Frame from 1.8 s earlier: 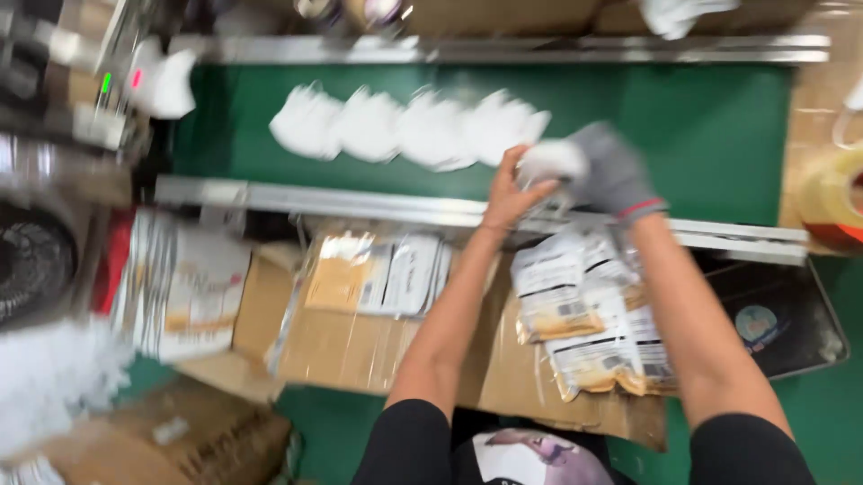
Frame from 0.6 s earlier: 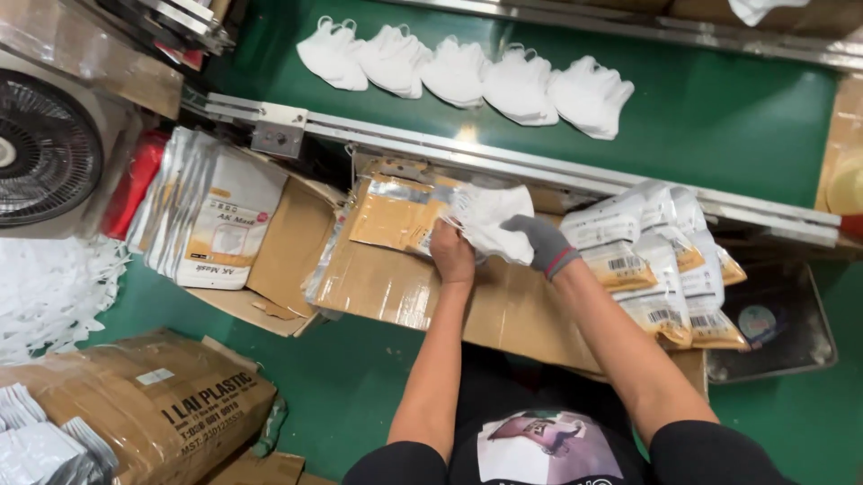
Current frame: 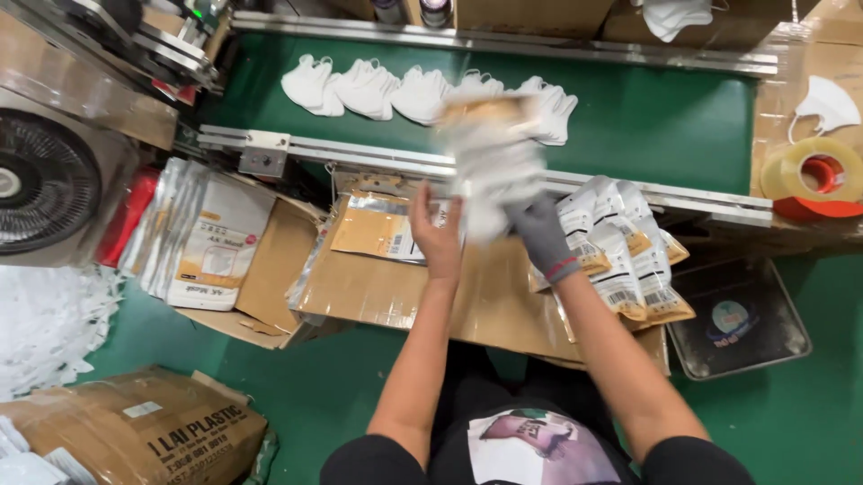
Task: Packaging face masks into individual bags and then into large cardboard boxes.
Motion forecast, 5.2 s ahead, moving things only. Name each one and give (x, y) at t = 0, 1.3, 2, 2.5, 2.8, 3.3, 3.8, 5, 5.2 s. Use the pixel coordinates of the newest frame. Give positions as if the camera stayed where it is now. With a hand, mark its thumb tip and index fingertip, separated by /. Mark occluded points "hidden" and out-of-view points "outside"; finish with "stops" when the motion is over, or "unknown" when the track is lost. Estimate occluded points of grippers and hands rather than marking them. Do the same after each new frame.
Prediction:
white and orange mask bag: (489, 151) (514, 248) (536, 271) stops
stack of white masks: (547, 110) (547, 110) (547, 110) (537, 91) (584, 89) (613, 98) (496, 113) (482, 160) (491, 156)
white and orange mask bag: (382, 226) (382, 226) (382, 226) (382, 226) (382, 226) (382, 226) (382, 226) (394, 224) (392, 210)
left hand: (470, 200)/(462, 190) (507, 209)/(501, 211) (492, 210)/(485, 198) (496, 113)/(494, 110) (492, 105)/(480, 99) (485, 111)/(468, 94) (491, 146)/(475, 116) (431, 224)/(431, 222) (428, 211)/(423, 208)
right hand: (509, 199)/(506, 192) (514, 223)/(510, 218) (613, 147)/(635, 160) (542, 109)/(569, 93) (577, 109)/(588, 92) (610, 112)/(625, 96) (505, 133)/(513, 88) (493, 165)/(496, 150) (496, 167)/(493, 156)

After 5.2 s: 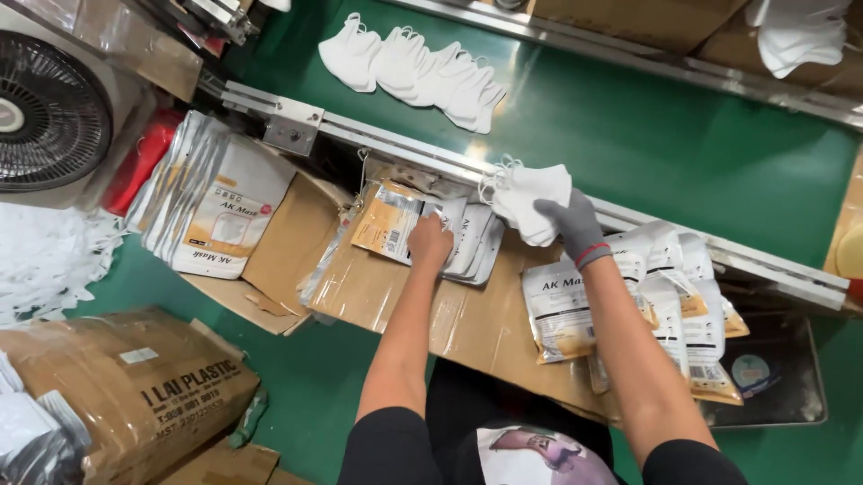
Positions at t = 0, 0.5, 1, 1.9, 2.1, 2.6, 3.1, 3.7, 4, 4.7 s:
stack of white masks: (527, 199) (497, 220) hidden hidden hidden hidden hidden hidden hidden hidden
white and orange mask bag: (407, 228) (436, 241) (476, 213) (516, 289) (516, 309) (539, 263) (566, 263) stops
stack of white masks: (472, 94) (472, 94) (472, 94) (472, 94) (472, 94) (472, 94) (472, 94) (525, 68) (584, 32) (475, 28)
left hand: (446, 233)/(441, 229) (469, 236)/(466, 234) (484, 240)/(485, 229) (496, 254)/(491, 254) (512, 256)/(503, 258) (494, 244)/(476, 227) (587, 304)/(573, 254) (490, 99)/(469, 98) (489, 99)/(485, 99) (476, 109)/(465, 92)
right hand: (529, 207)/(528, 191) (491, 230)/(514, 213) (507, 233)/(503, 223) (521, 261)/(526, 245) (524, 277)/(524, 271) (557, 282)/(565, 259) (633, 168)/(648, 172) (514, 99)/(531, 96) (567, 94)/(578, 82) (508, 86)/(518, 63)

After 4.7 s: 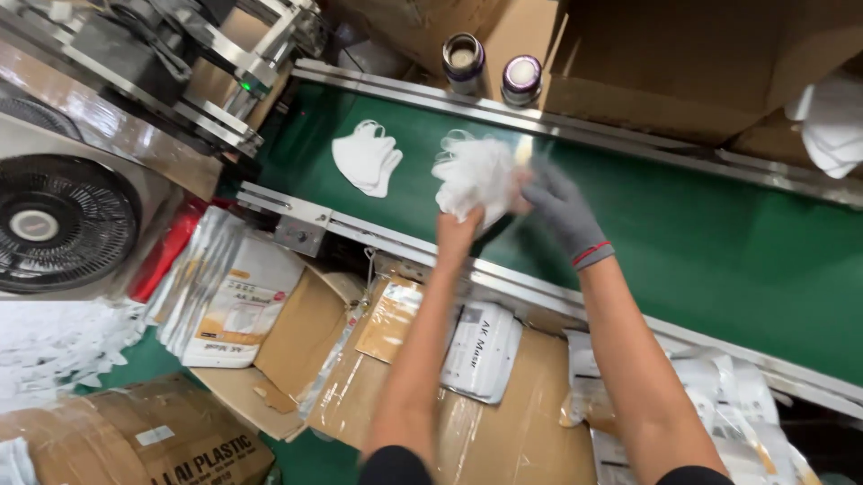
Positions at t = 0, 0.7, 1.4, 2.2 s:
stack of white masks: (476, 178) (488, 276) (526, 357) hidden
white and orange mask bag: (438, 337) (438, 337) (426, 329) (512, 315)
left hand: (490, 210)/(479, 190) (505, 253)/(457, 201) (477, 324)/(472, 322) (538, 380)/(529, 371)
right hand: (523, 194)/(535, 163) (516, 257)/(531, 216) (554, 301)/(558, 277) (542, 356)/(548, 339)

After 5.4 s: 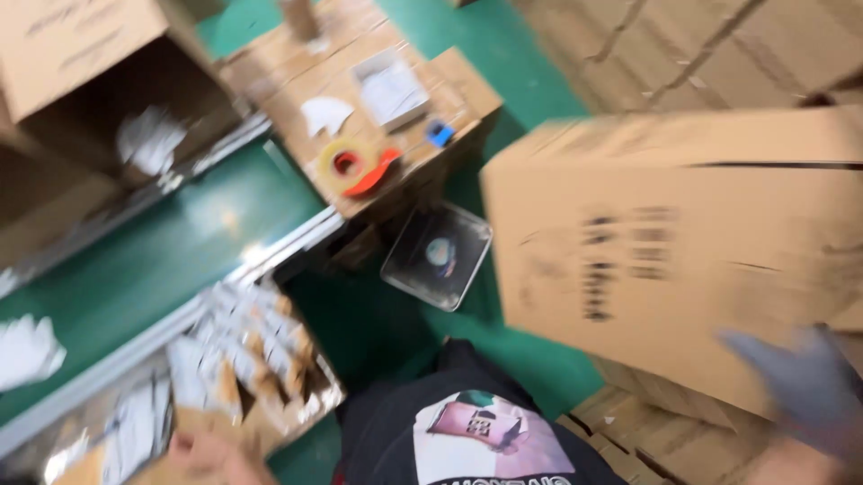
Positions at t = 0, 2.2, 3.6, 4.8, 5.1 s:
bunch of filled mask bags: (243, 350) (243, 350) (276, 374) (319, 341) (456, 268)
left hand: (197, 417)/(184, 420) outside (268, 415)/(244, 384) (203, 469)/(146, 453) (213, 429)/(205, 418)

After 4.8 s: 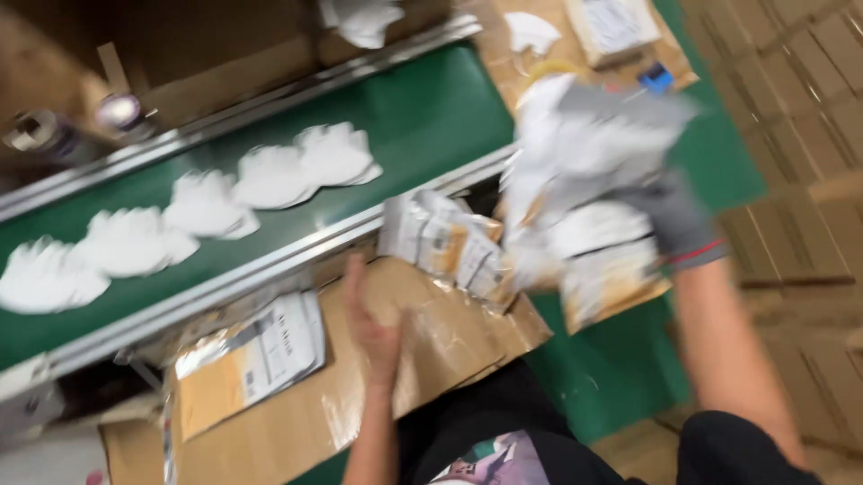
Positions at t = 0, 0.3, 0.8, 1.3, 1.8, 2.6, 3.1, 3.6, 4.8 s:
bunch of filled mask bags: (591, 189) (612, 212) (564, 263) (577, 219) (588, 227) stops
stack of white masks: (337, 155) (337, 155) (337, 155) (337, 155) (373, 147) (288, 189) (361, 135) (292, 217) (297, 249)
white and orange mask bag: (249, 361) (249, 361) (249, 361) (249, 361) (249, 361) (249, 361) (249, 361) (249, 361) (251, 382)
left hand: (409, 303)/(357, 266) (339, 300)/(327, 289) unknown
right hand: (605, 197)/(602, 160) (631, 199)/(637, 191) (566, 235)/(575, 219) (571, 215)/(572, 212) (379, 150)/(403, 123) (294, 192)/(312, 165) (362, 147)/(379, 104) (298, 215)/(283, 197) (316, 238)/(309, 228)

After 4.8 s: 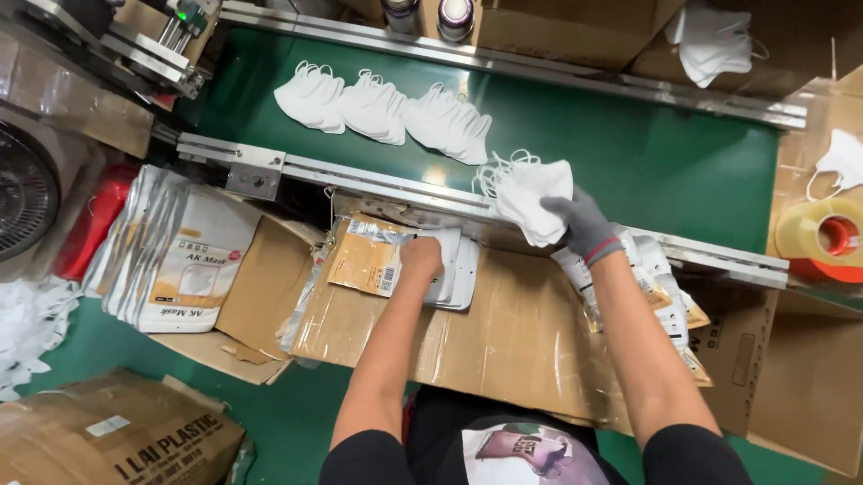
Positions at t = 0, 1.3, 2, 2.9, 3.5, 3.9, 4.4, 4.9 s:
stack of white masks: (529, 197) (475, 224) hidden hidden hidden hidden hidden hidden
white and orange mask bag: (391, 261) (433, 232) (495, 234) (497, 325) (474, 281) (620, 296) (607, 308) (607, 308)
stack of white masks: (449, 125) (449, 125) (449, 125) (449, 125) (449, 125) (449, 125) (622, 126) (596, 88)
left hand: (431, 259)/(431, 257) (460, 237)/(459, 234) (491, 268)/(497, 275) (502, 269)/(494, 270) (463, 234)/(461, 240) (588, 323)/(581, 315) (542, 173)/(538, 174) (583, 140)/(574, 131)
right hand: (545, 198)/(540, 185) (485, 230)/(501, 214) (502, 244)/(503, 223) (506, 278)/(513, 279) (544, 358)/(548, 354) (645, 289)/(639, 270) (618, 135)/(655, 142) (595, 111)/(595, 104)

